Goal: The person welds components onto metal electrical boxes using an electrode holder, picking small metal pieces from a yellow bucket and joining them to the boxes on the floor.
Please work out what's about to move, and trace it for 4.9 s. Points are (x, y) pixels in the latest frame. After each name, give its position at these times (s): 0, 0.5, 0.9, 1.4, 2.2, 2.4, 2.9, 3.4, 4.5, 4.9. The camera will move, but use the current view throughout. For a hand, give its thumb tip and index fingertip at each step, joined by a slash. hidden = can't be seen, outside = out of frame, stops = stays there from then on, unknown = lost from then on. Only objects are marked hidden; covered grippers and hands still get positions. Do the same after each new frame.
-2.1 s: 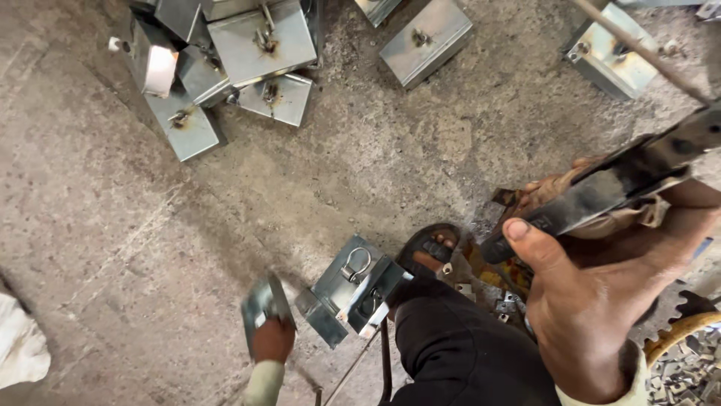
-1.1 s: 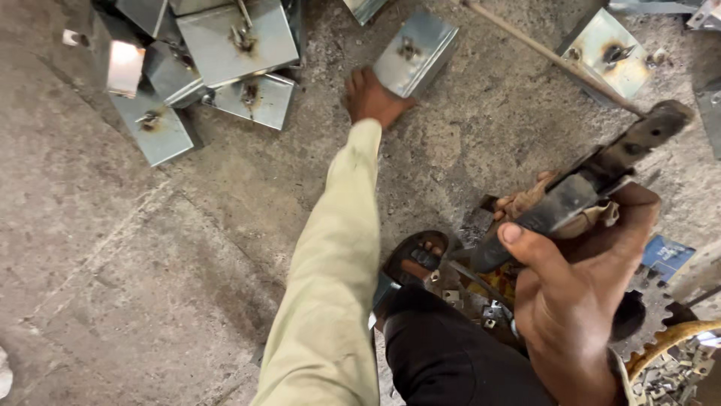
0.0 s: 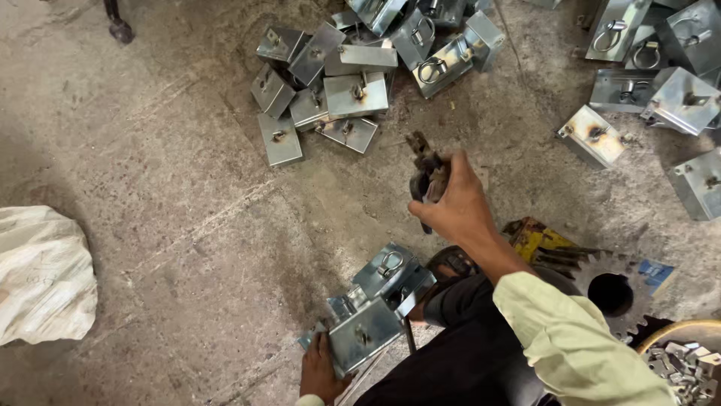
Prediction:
welding electrode holder: (428, 175) (423, 147) (423, 120) (430, 118) (438, 133) (437, 126) (445, 128) (449, 128) (439, 128) (436, 119)
metal box: (365, 334) (380, 332) stops
metal box: (356, 95) (356, 95) (337, 97) (344, 109) (337, 267) stops
metal box: (350, 132) (350, 132) (350, 132) (350, 132) (350, 132) (340, 139) (334, 153) (421, 225) (427, 217) (427, 217)
metal box: (309, 107) (309, 107) (309, 107) (309, 107) (309, 107) (309, 107) (309, 107) (309, 107) (309, 107) (325, 111)
metal box: (363, 59) (363, 59) (363, 59) (363, 59) (363, 59) (363, 59) (363, 59) (363, 59) (386, 260) (384, 237)
left hand: (352, 376)/(322, 331) (325, 258)/(301, 239) (304, 94)/(306, 109) (320, 121)/(328, 119) (374, 189)/(361, 162) (373, 149)/(379, 135) (365, 166)/(388, 152) (459, 221)/(463, 208) (403, 294)/(397, 288) (317, 146)/(303, 112)
right hand: (412, 205)/(442, 165) (407, 177)/(437, 139) (406, 143)/(432, 112) (413, 137)/(439, 106) (419, 156)/(449, 124) (418, 150)/(447, 117) (425, 150)/(454, 119) (427, 155)/(461, 120) (417, 157)/(450, 116) (412, 144)/(445, 110)

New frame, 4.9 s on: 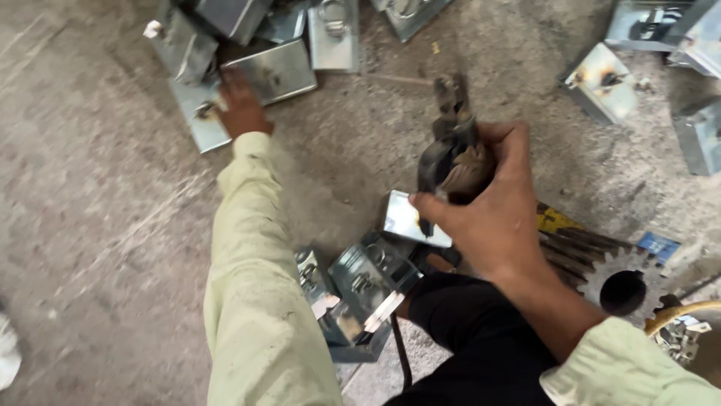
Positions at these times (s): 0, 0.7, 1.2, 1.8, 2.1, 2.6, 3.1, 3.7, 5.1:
welding electrode holder: (454, 152) (497, 127) (472, 152) (455, 151) (458, 144) (454, 158) (454, 131) (461, 153) (460, 136)
metal box: (274, 72) (304, 81) (403, 232) (366, 182) stops
metal box: (199, 115) (199, 115) (199, 115) (199, 105) (242, 165) (328, 341) stops
metal box: (335, 34) (335, 34) (335, 34) (335, 34) (335, 34) (335, 34) (332, 28) (344, 261) (346, 246)
metal box: (234, 16) (234, 16) (234, 16) (234, 16) (234, 16) (234, 16) (234, 16) (234, 16) (247, 208)
left hand: (269, 122)/(242, 73) (298, 130)/(272, 112) (386, 262)/(384, 205) (238, 127)/(185, 142) (253, 196)/(240, 185) (302, 307)/(286, 252) (336, 75)/(338, 58) (359, 305)/(366, 292) (291, 234)/(263, 216)
right hand: (412, 195)/(471, 135) (449, 172)/(514, 117) (428, 191)/(488, 133) (417, 196)/(473, 137) (417, 191)/(476, 128) (414, 204)/(472, 145) (410, 180)/(468, 123) (418, 201)/(479, 140) (421, 186)/(473, 130)

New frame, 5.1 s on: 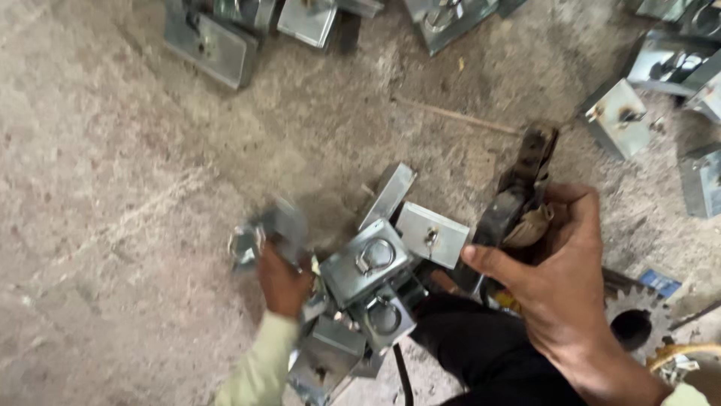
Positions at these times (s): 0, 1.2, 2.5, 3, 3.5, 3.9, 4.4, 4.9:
welding electrode holder: (518, 201) (474, 194) (519, 269) (495, 220) (477, 204) (474, 202) (475, 194) (494, 211)
metal box: (210, 46) (214, 153) outside (301, 373) hidden hidden hidden hidden
metal box: (270, 235) hidden (254, 269) stops
metal box: hidden (250, 97) (283, 263) (306, 175) hidden hidden hidden hidden
metal box: hidden hidden outside outside outside (257, 156) hidden hidden
metal box: hidden hidden hidden hidden hidden outside outside (240, 178)
left hand: (304, 256)/(277, 235) (230, 192)/(232, 190) (298, 306)/(299, 294) (306, 195)/(312, 192) outside (278, 169)/(269, 165) outside (258, 200)/(250, 193)
right hand: (473, 247)/(530, 195) (437, 242)/(491, 186) (466, 302)/(542, 248) (443, 266)/(512, 206) (439, 246)/(488, 196) (432, 244)/(486, 187) (435, 237)/(486, 178) (450, 256)/(510, 195)

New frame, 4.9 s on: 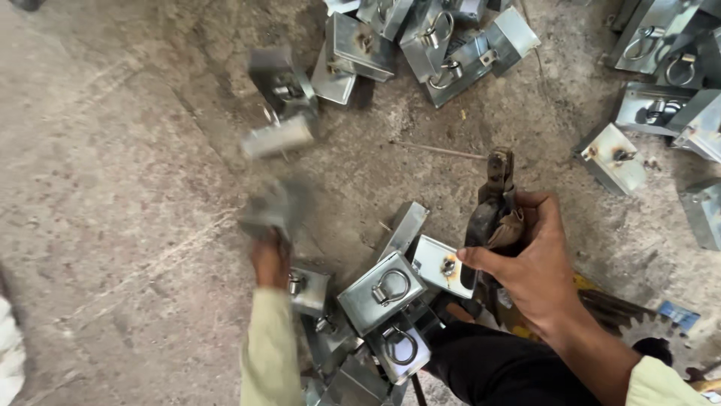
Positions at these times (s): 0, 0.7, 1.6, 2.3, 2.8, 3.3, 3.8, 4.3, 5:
welding electrode holder: (495, 214) (517, 223) (669, 367) outside outside outside outside outside outside
metal box: (274, 209) hidden (333, 313) hidden hidden hidden hidden hidden hidden
metal box: (282, 81) (271, 82) (271, 248) stops
metal box: hidden hidden (324, 367) (360, 391) outside (578, 348) outside stops
left hand: (283, 232)/(276, 226) (277, 86)/(276, 86) outside/(319, 392) outside outside (571, 350)/(565, 350) outside outside outside
right hand: (463, 252)/(506, 202) (482, 253)/(538, 210) (602, 374)/(707, 362) outside outside outside outside outside outside

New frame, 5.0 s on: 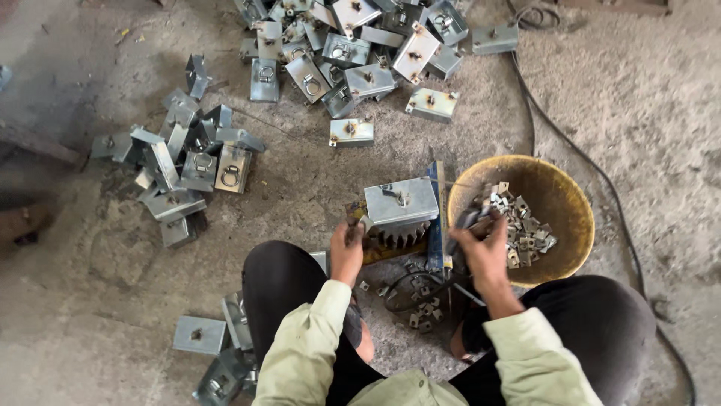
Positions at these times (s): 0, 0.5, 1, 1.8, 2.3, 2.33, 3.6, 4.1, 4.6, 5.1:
welding electrode holder: (475, 223) (425, 236) (427, 238) (436, 267) (424, 262) (424, 262) (422, 263) (422, 265) (416, 264) (411, 264)
small metal tab: (365, 223) (348, 213) (351, 215) (380, 223) (379, 228) (378, 228) (380, 226) (380, 227) hidden hidden
left hand: (360, 228)/(357, 226) (348, 218)/(346, 217) (348, 216)/(349, 215) (375, 229)/(372, 231) (374, 229)/(371, 230) (374, 229)/(371, 229) (374, 227)/(371, 230) (375, 228)/(372, 230) (377, 231)/(374, 232) (379, 232)/(378, 234)
right hand: (458, 231)/(485, 216) (413, 252)/(438, 215) (412, 253)/(429, 220) (415, 281)/(453, 248) (404, 278)/(436, 244) (404, 278)/(437, 244) (403, 281)/(434, 246) (402, 280)/(432, 247) (400, 279)/(427, 247) (398, 279)/(422, 245)

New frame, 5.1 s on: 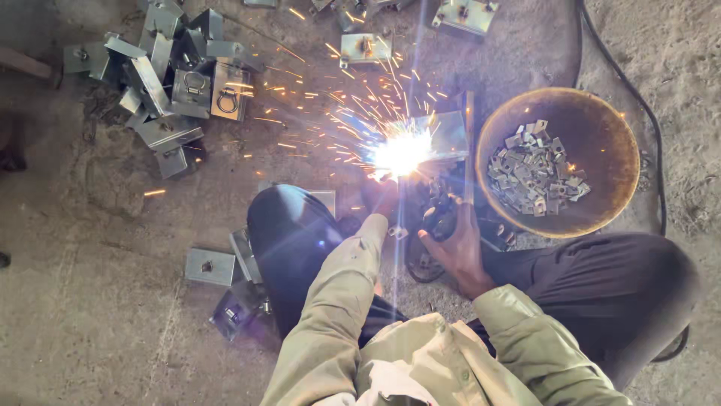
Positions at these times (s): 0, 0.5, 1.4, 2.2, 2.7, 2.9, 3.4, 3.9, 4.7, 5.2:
welding electrode holder: (437, 215) (432, 218) (506, 202) (512, 199) (476, 203) (472, 205) (458, 206) (470, 202) (469, 197) (468, 197)
metal box: (430, 139) (430, 139) (434, 145) (418, 153) (397, 133) (397, 133) (400, 133) (403, 134) (408, 125) (404, 127)
left hand: (396, 176)/(394, 179) (396, 176)/(392, 178) (392, 127)/(373, 117) (395, 159)/(397, 153) (392, 166)/(392, 162) (395, 166)/(393, 163) (395, 163)/(393, 161) (398, 164)/(397, 159) (400, 162)/(395, 150) (398, 165)/(397, 156)
right hand: (422, 232)/(452, 196) (421, 237)/(444, 198) (492, 202)/(520, 187) (502, 197)/(536, 184) (454, 214)/(495, 183) (451, 215)/(488, 180) (451, 211)/(481, 175) stops

